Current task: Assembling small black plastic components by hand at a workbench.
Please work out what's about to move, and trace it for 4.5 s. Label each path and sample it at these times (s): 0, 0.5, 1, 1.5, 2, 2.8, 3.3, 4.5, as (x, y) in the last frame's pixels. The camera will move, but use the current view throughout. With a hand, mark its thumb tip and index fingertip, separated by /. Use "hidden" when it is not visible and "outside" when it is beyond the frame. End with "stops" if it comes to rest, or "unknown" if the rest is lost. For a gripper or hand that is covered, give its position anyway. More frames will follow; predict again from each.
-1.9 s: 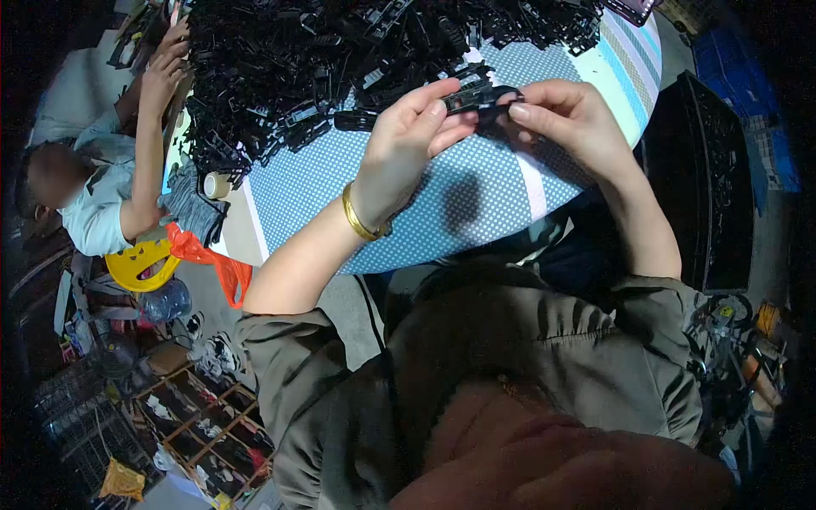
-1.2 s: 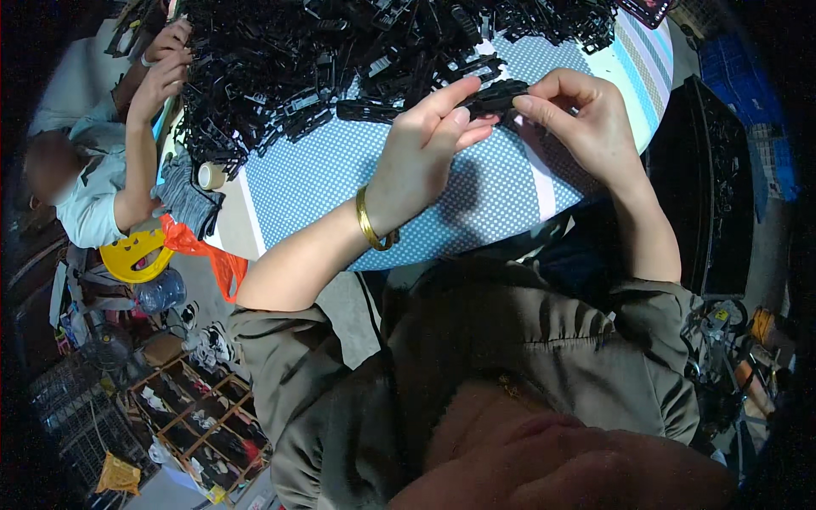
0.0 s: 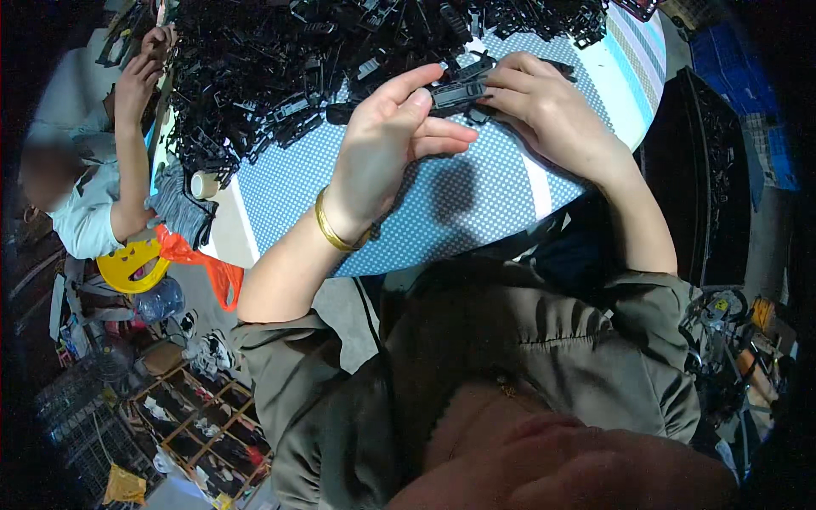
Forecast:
black plastic buckle assembly: (455, 94) (473, 114) (467, 111) (481, 128) hidden hidden hidden hidden
black plastic buckle assembly: (553, 69) (553, 69) (553, 69) (553, 69) (553, 69) (540, 61) (446, 93) (466, 119)
left hand: (416, 89)/(432, 74) (447, 109)/(461, 92) (451, 115)/(455, 90) (478, 134)/(466, 95) (514, 244)/(552, 217) (514, 104)/(516, 95) (454, 110)/(453, 81) (457, 114)/(465, 96)
right hand: (506, 114)/(487, 93) (502, 131)/(486, 97) (503, 137)/(478, 106) (493, 144)/(482, 98) (581, 60)/(576, 49) (560, 57)/(555, 33) (493, 99)/(487, 76) (477, 46)/(480, 30)

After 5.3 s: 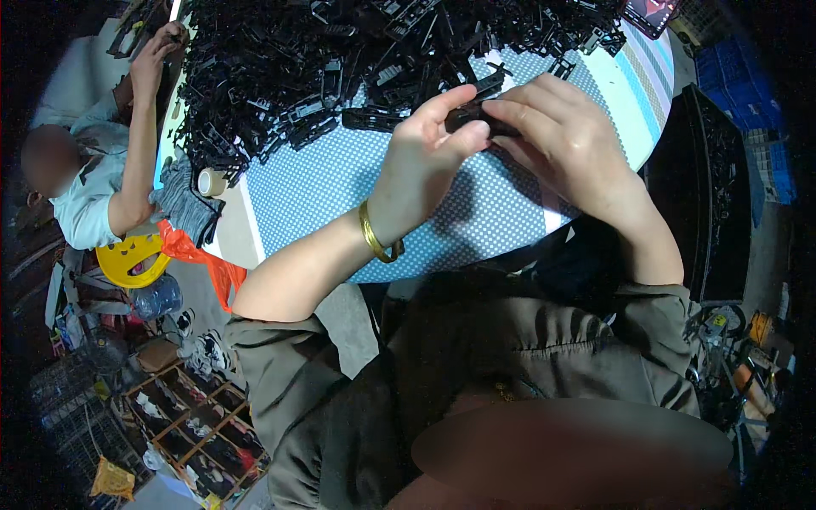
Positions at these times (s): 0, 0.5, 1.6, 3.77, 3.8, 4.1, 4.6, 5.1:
black plastic buckle assembly: (479, 121) (490, 135) (500, 184) stops
black plastic buckle assembly: hidden hidden (451, 60) (501, 152) (500, 152) (493, 147) (488, 122) (494, 114)
left hand: (471, 122)/(470, 97) (494, 141)/(485, 97) (449, 91)/(431, 64) (498, 150)/(500, 128) (498, 151)/(500, 131) (485, 144)/(491, 132) (462, 111)/(478, 102) (465, 115)/(477, 99)
right hand: (509, 142)/(496, 107) (504, 157)/(500, 129) (552, 90)/(521, 59) (516, 74)/(503, 57) (511, 75)/(500, 56) (516, 110)/(522, 100) (506, 135)/(485, 95) (504, 113)/(497, 92)

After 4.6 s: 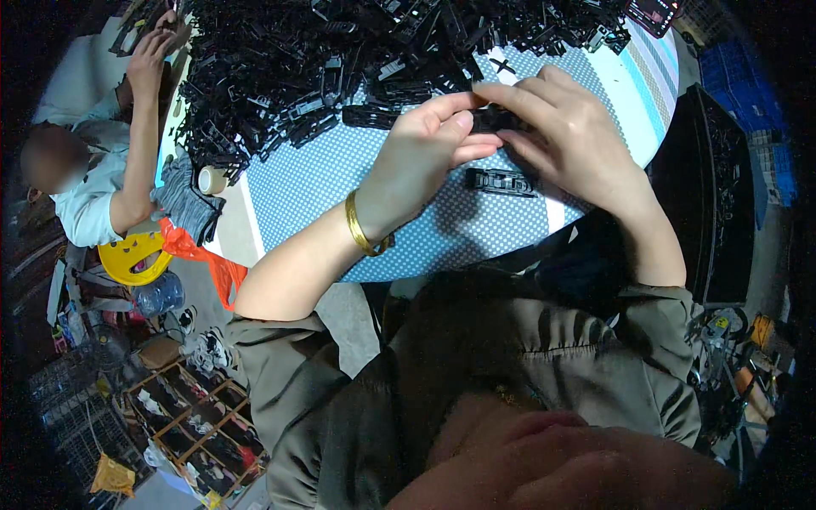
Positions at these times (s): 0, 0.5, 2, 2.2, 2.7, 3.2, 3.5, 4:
black plastic buckle assembly: (491, 120) (497, 111) (547, 175) stops
black plastic buckle assembly: (372, 116) (372, 116) (384, 119) (396, 126) (451, 98) (458, 92) (456, 93) (457, 99)
small black plastic insert: hidden hidden hidden hidden (521, 81) (488, 87) (482, 90) (477, 95)
left hand: (464, 108)/(481, 100) (468, 113)/(480, 97) (364, 129)/(360, 102) (378, 130)/(376, 109) (458, 119)/(438, 103) (459, 109)/(463, 80) (458, 107)/(462, 76) (461, 113)/(464, 79)
right hand: (509, 133)/(487, 93) (507, 110)/(500, 90) (560, 50)/(535, 23) (554, 57)/(535, 31) (532, 73)/(517, 48) (511, 103)/(506, 83) (505, 105)/(502, 90) (502, 106)/(494, 89)

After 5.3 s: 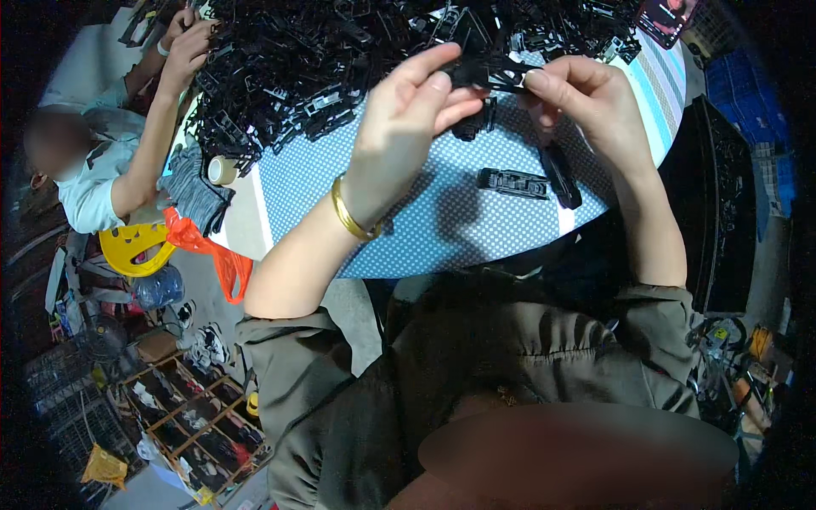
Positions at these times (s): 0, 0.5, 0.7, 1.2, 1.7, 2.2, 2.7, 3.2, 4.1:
black plastic buckle assembly: (479, 73) (488, 94) (485, 99) (480, 96) (486, 104) (494, 109) (494, 164) stops
black plastic buckle assembly: hidden hidden hidden hidden hidden hidden hidden (415, 23) (491, 90)
left hand: (438, 75)/(452, 52) (460, 92)/(466, 58) (476, 112)/(464, 71) (467, 110)/(454, 68) (485, 117)/(483, 75) (491, 119)/(486, 67) (460, 59)/(428, 24) (415, 37)/(416, 23) (463, 76)/(480, 74)
right hand: (527, 80)/(526, 92) (519, 95)/(530, 110) (515, 103)/(528, 116) (509, 100)/(512, 104) (516, 116)/(505, 92) (527, 115)/(516, 101) (511, 133)/(506, 106) (507, 129)/(512, 113) (528, 98)/(533, 97)

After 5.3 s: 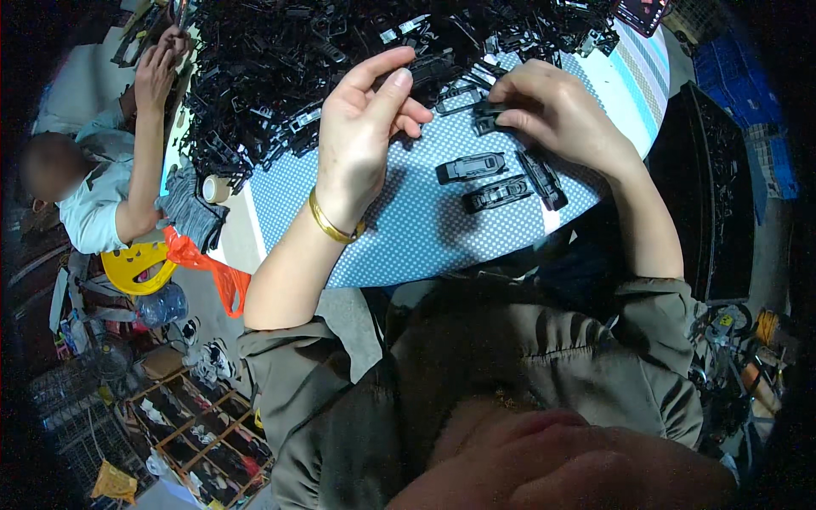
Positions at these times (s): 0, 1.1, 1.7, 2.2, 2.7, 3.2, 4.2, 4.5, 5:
black plastic buckle assembly: (430, 70) (451, 113) (462, 135) (500, 182) stops
small black plastic latch: hidden hidden (510, 130) (491, 113) (473, 111) (490, 142) stops
black plastic buckle assembly: hidden hidden hidden hidden hidden hidden hidden (349, 40) (455, 97)
small black plastic insert: hidden hidden hidden hidden hidden hidden (498, 70) (499, 70) (485, 91)
left hand: (401, 74)/(410, 56) (462, 113)/(463, 83) (457, 141)/(455, 119) (477, 140)/(467, 104) (463, 128)/(464, 100) (356, 81)/(337, 66) (379, 62)/(361, 46) (369, 66)/(360, 41) (463, 112)/(463, 80)
right hand: (507, 113)/(502, 97) (486, 134)/(469, 98) (522, 111)/(509, 97) (512, 125)/(522, 107) (486, 133)/(512, 118) (514, 91)/(501, 53) (517, 78)/(509, 53) (520, 78)/(512, 52) (513, 105)/(505, 84)

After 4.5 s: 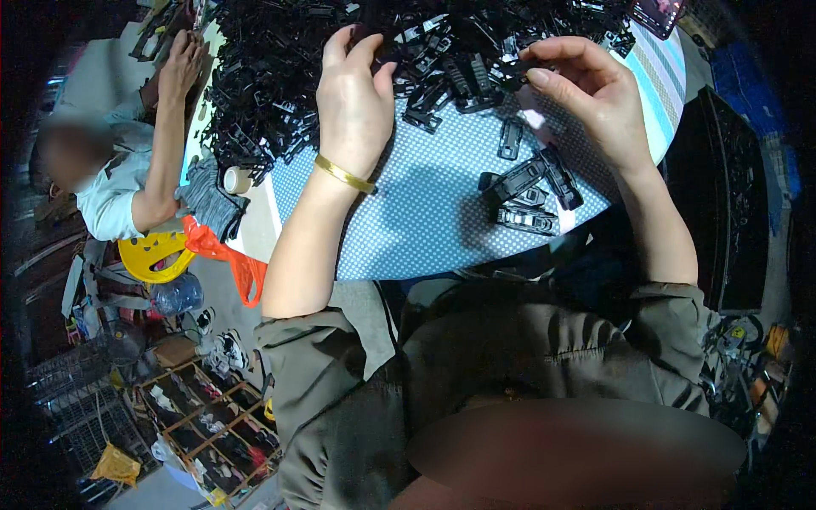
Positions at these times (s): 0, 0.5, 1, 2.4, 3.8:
black plastic buckle assembly: (370, 38) (474, 96) (480, 98) (463, 82) (479, 184)
small black plastic insert: (516, 70) (503, 90) hidden hidden hidden
left hand: (390, 64)/(381, 40) (482, 111)/(482, 80) (481, 110)/(483, 78) (426, 79)/(442, 66) (380, 50)/(378, 46)
right hand: (537, 79)/(530, 52) (530, 105)/(522, 84) (523, 110)/(512, 91) (516, 67)/(500, 20) (503, 196)/(495, 164)

